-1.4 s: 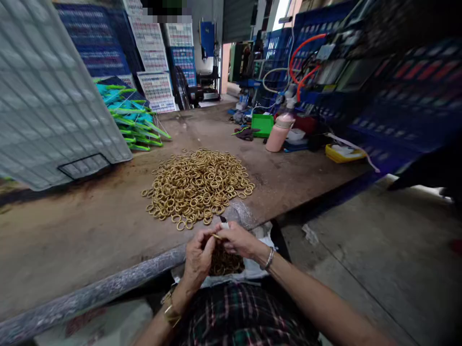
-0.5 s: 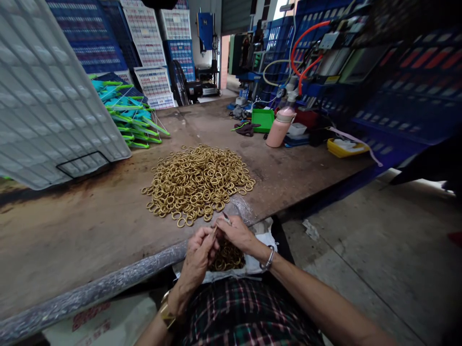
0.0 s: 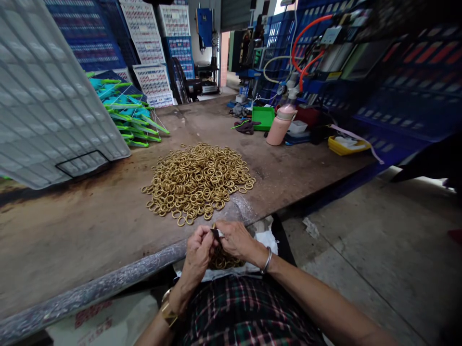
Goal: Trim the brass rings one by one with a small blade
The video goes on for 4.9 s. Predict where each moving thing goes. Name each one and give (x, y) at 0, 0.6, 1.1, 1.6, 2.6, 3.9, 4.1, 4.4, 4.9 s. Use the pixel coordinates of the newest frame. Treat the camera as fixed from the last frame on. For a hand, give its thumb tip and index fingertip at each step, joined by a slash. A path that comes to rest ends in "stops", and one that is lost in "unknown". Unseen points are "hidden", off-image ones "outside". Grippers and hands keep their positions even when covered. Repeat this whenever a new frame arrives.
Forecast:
small blade with white handle: (218, 234) (226, 211) (222, 207) (233, 198) (225, 211) (216, 227) (219, 223) (226, 217) (218, 228)
brass ring: (214, 229) (217, 238) (202, 249) hidden hidden hidden hidden hidden hidden
brass ring: hidden hidden hidden (222, 207) (214, 220) (211, 224) (215, 229) (215, 227) (214, 224)
left hand: (215, 229)/(213, 235) (214, 237)/(216, 247) (206, 231)/(208, 233) unknown
right hand: (222, 236)/(216, 235) (229, 215)/(223, 210) (223, 208)/(219, 205) (223, 200)/(224, 204) (216, 216)/(215, 220) (223, 230)/(214, 227) (224, 227)/(217, 225) (227, 221)/(220, 219) (224, 230)/(216, 227)

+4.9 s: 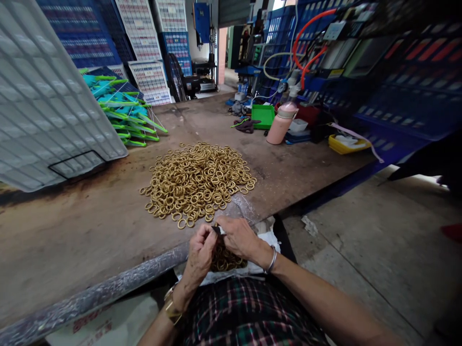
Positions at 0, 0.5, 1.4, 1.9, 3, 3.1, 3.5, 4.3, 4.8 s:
small blade with white handle: (219, 231) (220, 232) (227, 202) (229, 212) (223, 221) (223, 221) (224, 227) (217, 232) (237, 204)
brass ring: (216, 227) (215, 229) (213, 262) hidden hidden hidden hidden hidden hidden
brass ring: hidden hidden hidden (222, 213) (212, 227) (212, 228) (213, 230) (212, 229) (229, 244)
left hand: (216, 230)/(213, 240) (215, 233)/(213, 241) (221, 239)/(221, 239) (214, 223)/(214, 227) (212, 229)/(213, 236) (212, 230)/(213, 237) (211, 231)/(212, 239) (213, 232)/(212, 238) (226, 242)/(228, 255)
right hand: (226, 232)/(217, 229) (225, 235)/(217, 233) (227, 204)/(228, 202) (224, 212)/(221, 212) (214, 222)/(217, 230) (213, 224)/(217, 230) (218, 228)/(214, 232) (224, 236)/(216, 233) (241, 209)/(236, 205)

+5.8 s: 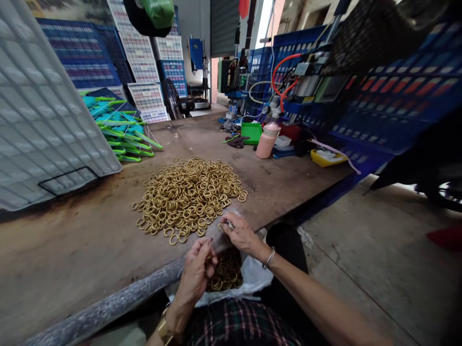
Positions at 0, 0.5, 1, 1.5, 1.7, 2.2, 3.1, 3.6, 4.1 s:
small blade with white handle: (230, 224) (226, 235) (222, 238) (215, 250) (215, 249) (231, 218) (232, 220) (220, 232) (218, 237)
brass ring: (221, 228) (213, 243) (212, 247) (211, 244) (211, 243) (223, 254) (206, 268) hidden hidden
brass ring: hidden hidden hidden hidden hidden hidden (221, 225) (211, 247) (208, 246)
left hand: (211, 241)/(212, 244) (211, 245)/(211, 249) (213, 247)/(211, 254) (211, 245)/(210, 250) (213, 244)/(210, 251) (221, 255)/(218, 266) (213, 247)/(210, 251) (211, 248)/(211, 250) (209, 247)/(209, 253)
right hand: (223, 225)/(221, 226) (216, 235)/(217, 243) (214, 238)/(212, 247) (219, 252)/(213, 252) (219, 250)/(213, 249) (236, 221)/(231, 217) (226, 222)/(224, 223) (212, 243)/(212, 245) (209, 241)/(211, 248)

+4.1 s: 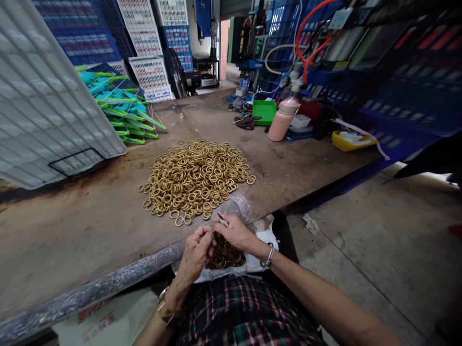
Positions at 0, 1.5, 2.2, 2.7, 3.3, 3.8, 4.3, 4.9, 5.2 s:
small blade with white handle: (223, 221) (209, 210) (213, 210) (231, 207) (229, 222) (224, 225) (221, 231) (215, 234) (216, 220)
brass ring: (212, 229) (212, 270) hidden hidden hidden hidden hidden hidden hidden
brass ring: hidden hidden hidden (220, 211) (214, 229) (213, 232) (212, 231) (209, 232) (207, 239)
left hand: (213, 231)/(214, 236) (220, 251)/(218, 258) (215, 250)/(215, 245) (214, 245)/(219, 254) (211, 228)/(212, 236) (214, 233)/(215, 239) (211, 233)/(211, 239) (208, 236)/(210, 244) (208, 240)/(213, 247)
right hand: (214, 225)/(215, 231) (210, 213)/(208, 208) (215, 211)/(210, 208) (219, 208)/(220, 212) (217, 225)/(218, 232) (215, 226)/(215, 233) (219, 233)/(214, 234) (220, 236)/(214, 231) (220, 224)/(215, 218)

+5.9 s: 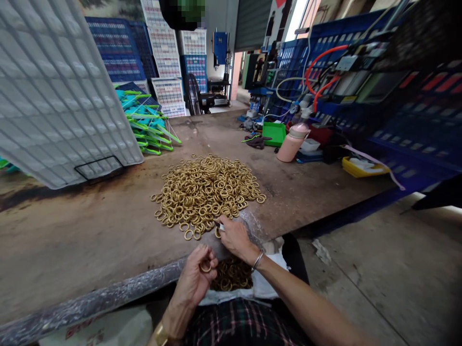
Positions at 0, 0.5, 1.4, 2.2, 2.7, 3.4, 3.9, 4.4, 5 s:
small blade with white handle: (220, 226) (231, 230) (228, 235) (221, 248) (228, 232) (230, 228) (228, 228) (224, 228) (218, 242)
brass ring: (218, 233) (215, 234) (217, 243) (216, 246) (204, 270) hidden hidden hidden hidden
left hand: (209, 245)/(209, 250) (214, 236)/(213, 235) (217, 243)/(219, 254) (215, 248)/(215, 259) (209, 247)/(209, 255) (212, 236)/(210, 236) (211, 235)/(210, 239) (212, 237)/(212, 245) (213, 239)/(212, 246)
right hand: (222, 228)/(218, 224) (217, 233)/(218, 236) (218, 234)/(218, 243) (226, 251)/(219, 250) (224, 233)/(222, 228) (219, 230)/(219, 232) (215, 232)/(217, 235) (215, 229)/(217, 236) (222, 244)/(216, 240)

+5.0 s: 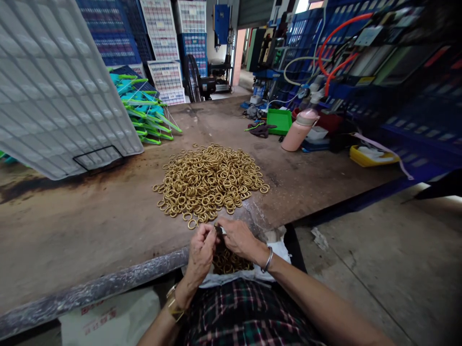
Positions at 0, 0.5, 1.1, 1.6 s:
small blade with white handle: (222, 231) (226, 220) (226, 225) (225, 220)
brass ring: (217, 227) (207, 245) hidden hidden
right hand: (225, 233)/(219, 229) (217, 223)/(219, 234) stops

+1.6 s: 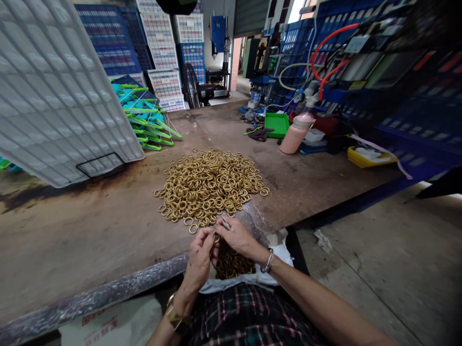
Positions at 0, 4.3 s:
small blade with white handle: (225, 224) (215, 253)
left hand: (214, 232)/(215, 234) (198, 267)/(201, 268)
right hand: (215, 226)/(218, 233) (197, 261)/(203, 264)

